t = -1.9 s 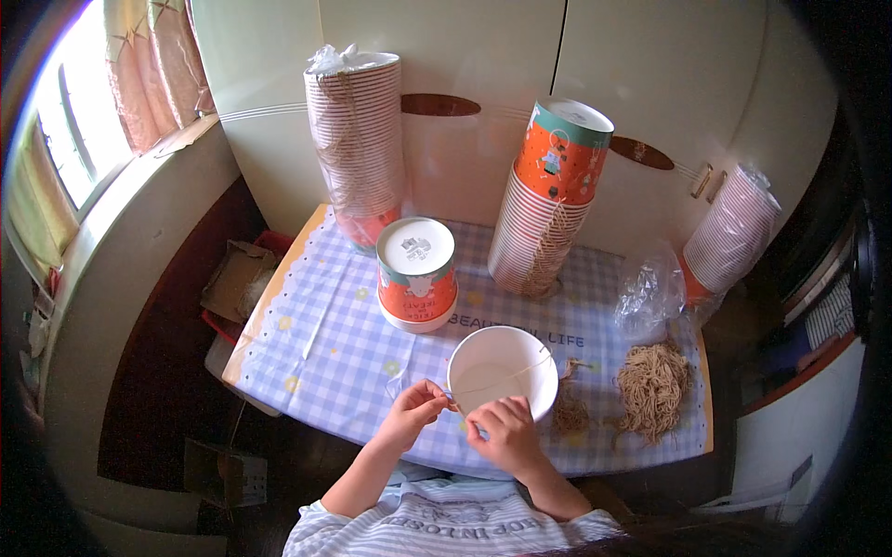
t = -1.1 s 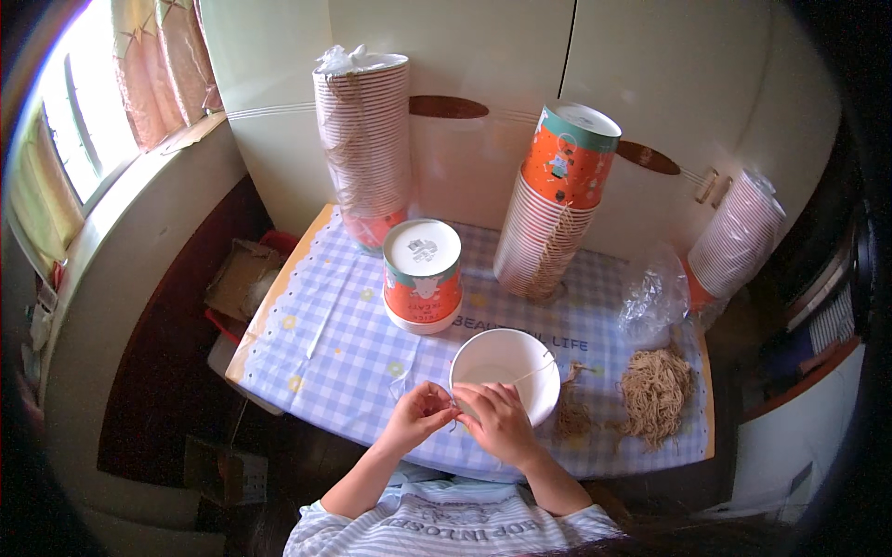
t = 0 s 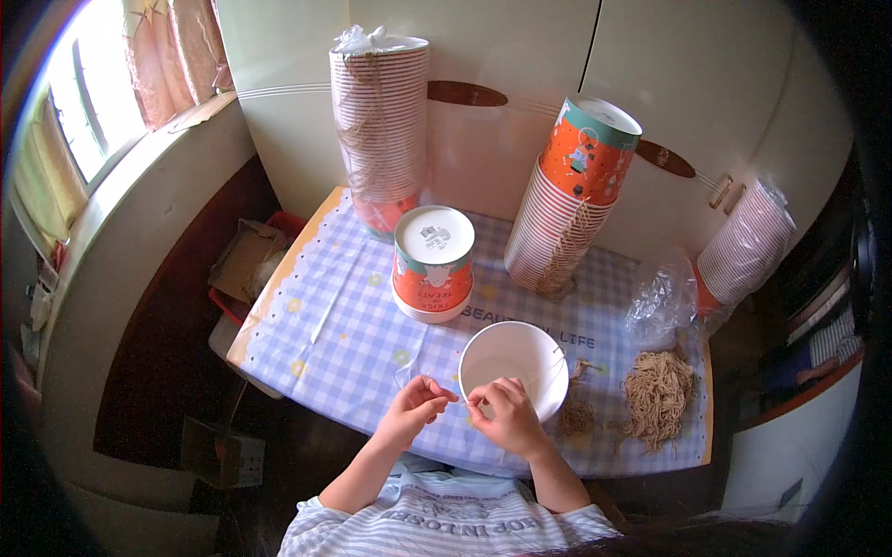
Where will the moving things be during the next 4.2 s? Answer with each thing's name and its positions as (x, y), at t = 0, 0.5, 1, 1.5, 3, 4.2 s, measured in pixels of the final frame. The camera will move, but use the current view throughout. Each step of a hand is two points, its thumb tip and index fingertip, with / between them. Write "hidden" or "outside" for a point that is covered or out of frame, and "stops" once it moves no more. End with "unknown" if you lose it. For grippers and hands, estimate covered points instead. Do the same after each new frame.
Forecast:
left hand: (444, 397)/(440, 393) (465, 417)/(462, 410) (455, 407)/(457, 397) (459, 407)/(463, 400) (460, 404)/(456, 382) (461, 403)/(457, 400)

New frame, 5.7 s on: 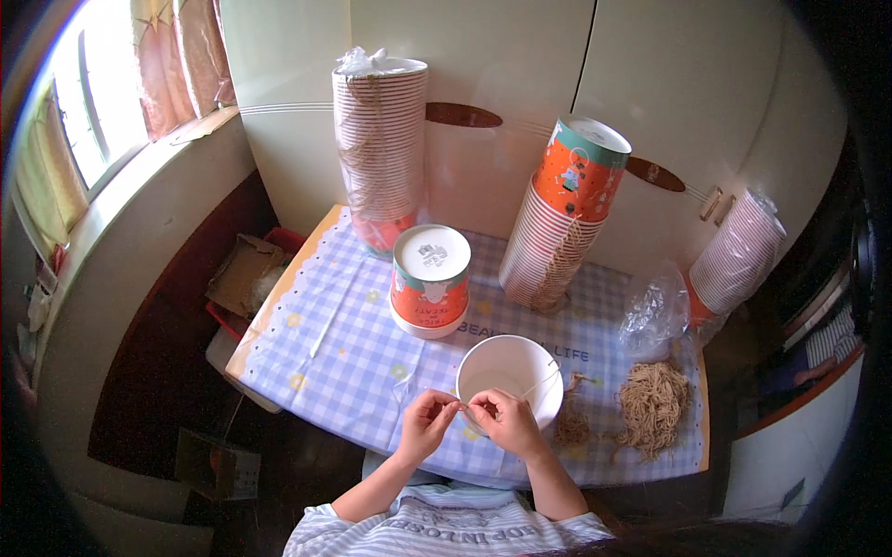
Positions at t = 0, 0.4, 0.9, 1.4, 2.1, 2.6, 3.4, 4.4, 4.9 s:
twine handle string: (513, 400) (512, 400) (511, 401) (502, 416) (497, 432) (500, 438) (499, 432) (528, 422) (564, 390)
left hand: (455, 403)/(455, 402) (452, 401)/(450, 400) (456, 402)/(453, 401) (445, 429)/(444, 428) (458, 435)/(460, 437) (452, 417)/(456, 423) (468, 414)/(469, 415) (451, 411)/(445, 412) (442, 422)/(439, 418)
right hand: (473, 407)/(474, 403) (471, 409)/(474, 406) (470, 414)/(471, 411) (468, 439)/(473, 428) (468, 451)/(466, 447) (468, 462)/(463, 455) (472, 449)/(476, 443) (493, 439)/(503, 431) (548, 405)/(545, 398)

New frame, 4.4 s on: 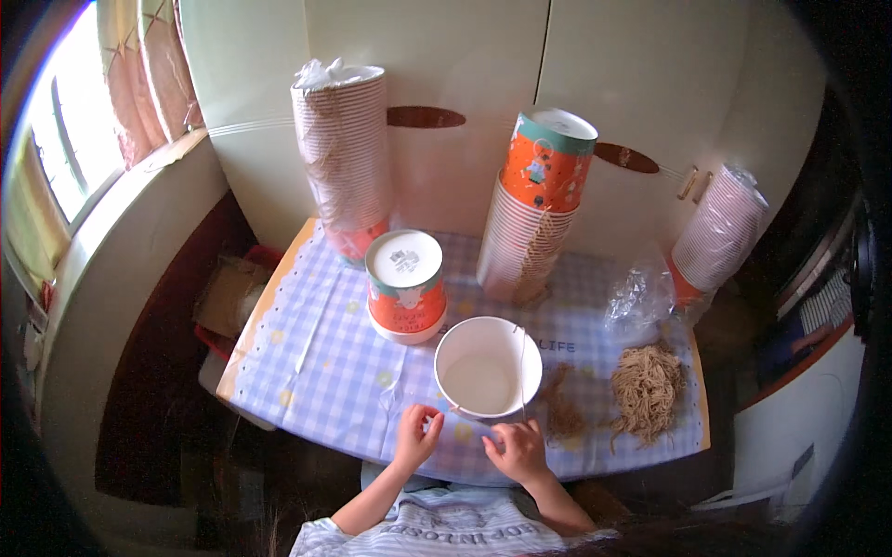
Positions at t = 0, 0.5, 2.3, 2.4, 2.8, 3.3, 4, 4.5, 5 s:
orange and teal paper bucket: (488, 368) (503, 381) (547, 151) stops
twine handle string: (519, 419) (552, 385) hidden hidden hidden hidden hidden hidden hidden
right hand: (485, 439)/(494, 431) (537, 401)/(533, 394) (592, 162)/(588, 168) (593, 161)/(589, 165) (556, 181)/(593, 152) (556, 186)/(585, 156) (554, 195)/(580, 165) (543, 260)/(554, 251) (555, 253)/(561, 255)

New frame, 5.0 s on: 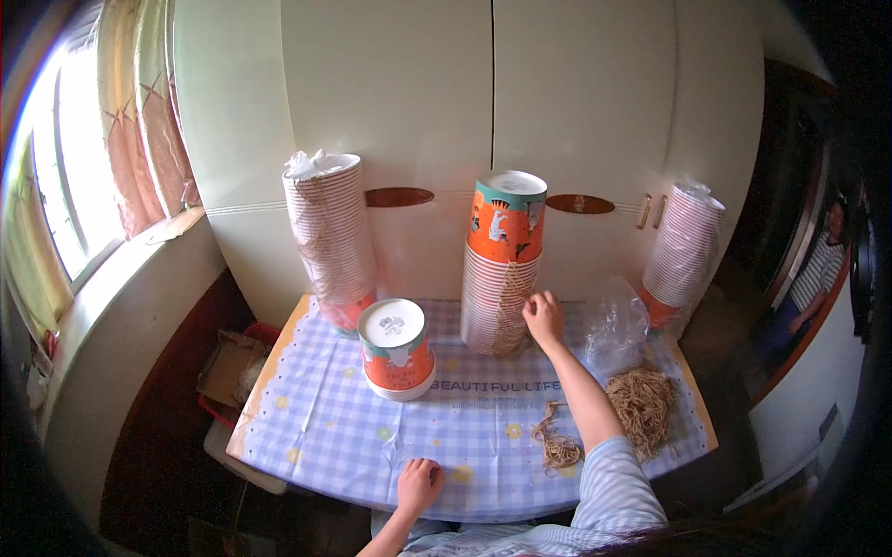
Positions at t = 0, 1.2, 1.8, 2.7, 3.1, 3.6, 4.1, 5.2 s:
orange and teal paper bucket: (396, 345) (398, 346) (396, 345) (391, 331) (367, 327) (432, 418) (449, 434) (444, 439)
left hand: (439, 471)/(436, 469) (402, 362)/(384, 343) (401, 361)/(378, 346) (386, 338)/(359, 328) (327, 363)/(322, 359) (384, 436)/(407, 435) (398, 455)/(396, 451) (458, 445)/(460, 414)
right hand: (527, 302)/(532, 303) (449, 439)/(449, 421) (421, 416)/(425, 388) (419, 413)/(421, 385) (419, 409)/(424, 382) (445, 474)/(446, 420) (458, 481)/(482, 423) (490, 409)/(475, 396)

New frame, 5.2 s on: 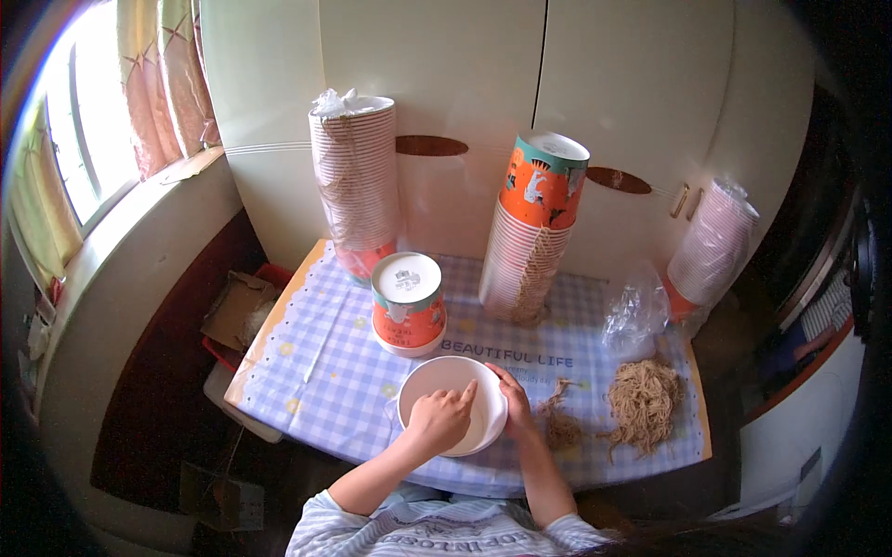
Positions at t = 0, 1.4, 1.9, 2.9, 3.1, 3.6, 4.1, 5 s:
piece of twine: hidden hidden (571, 388) (557, 406) (554, 410) (555, 412) (598, 390) (627, 389)
left hand: (465, 413)/(471, 381) (443, 405)/(442, 383) (390, 434)/(376, 410) (529, 424)/(531, 410) (548, 423)/(546, 414) (540, 416)/(539, 410) (545, 425)/(545, 418) (546, 426)/(555, 400)
right hand: (502, 379)/(487, 363) (525, 391)/(525, 389) (575, 383)/(579, 381) (563, 394)/(563, 393) (562, 402)/(561, 401) (548, 423)/(546, 416) (630, 369)/(629, 368) (679, 365)/(676, 362)

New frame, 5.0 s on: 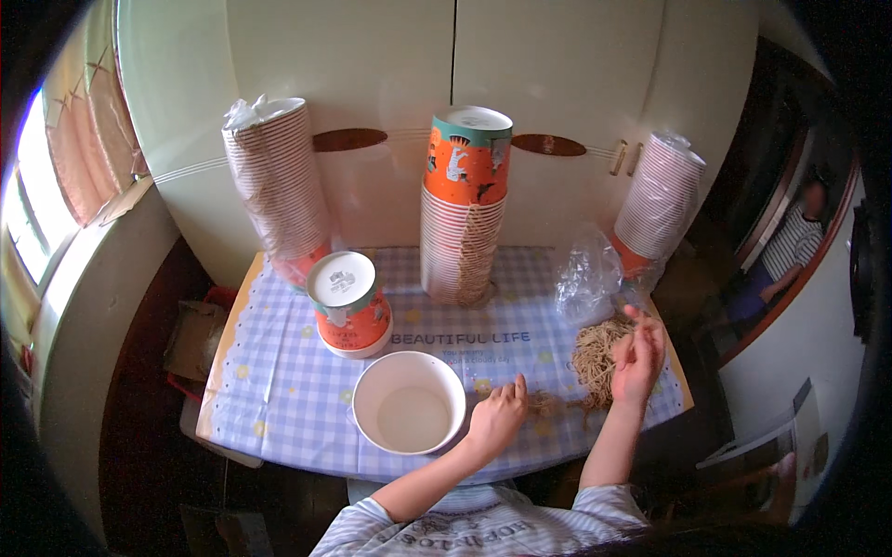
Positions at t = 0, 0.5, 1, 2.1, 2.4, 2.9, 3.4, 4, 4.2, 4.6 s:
orange and teal paper bucket: (408, 402) (408, 402) (408, 402) (408, 402) (408, 402) (408, 402) (408, 402) (415, 406) (422, 424) (431, 429)
piece of twine: (588, 359) (630, 322) (565, 379) (471, 407) (435, 419) (395, 433) (391, 441) (401, 461) (411, 460) (401, 465)
small bundle of twine: (532, 402) (533, 402) (513, 385) stops
left hand: (513, 406)/(517, 379) (541, 423)/(551, 399) (539, 423)/(541, 409) (467, 418)/(475, 393) (428, 429)/(433, 404) (373, 433)/(390, 431) (388, 441)/(392, 441) (380, 437)/(371, 445) (382, 444)/(373, 451) (391, 458)/(383, 459)
right hand: (641, 327)/(636, 324) (668, 312)/(664, 304) (577, 374)/(576, 368) (470, 432)/(463, 411) (442, 421)/(440, 419) (408, 434)/(407, 431) (397, 438)/(393, 431) (412, 466)/(411, 461) (422, 463)/(423, 458) (410, 465)/(410, 462)

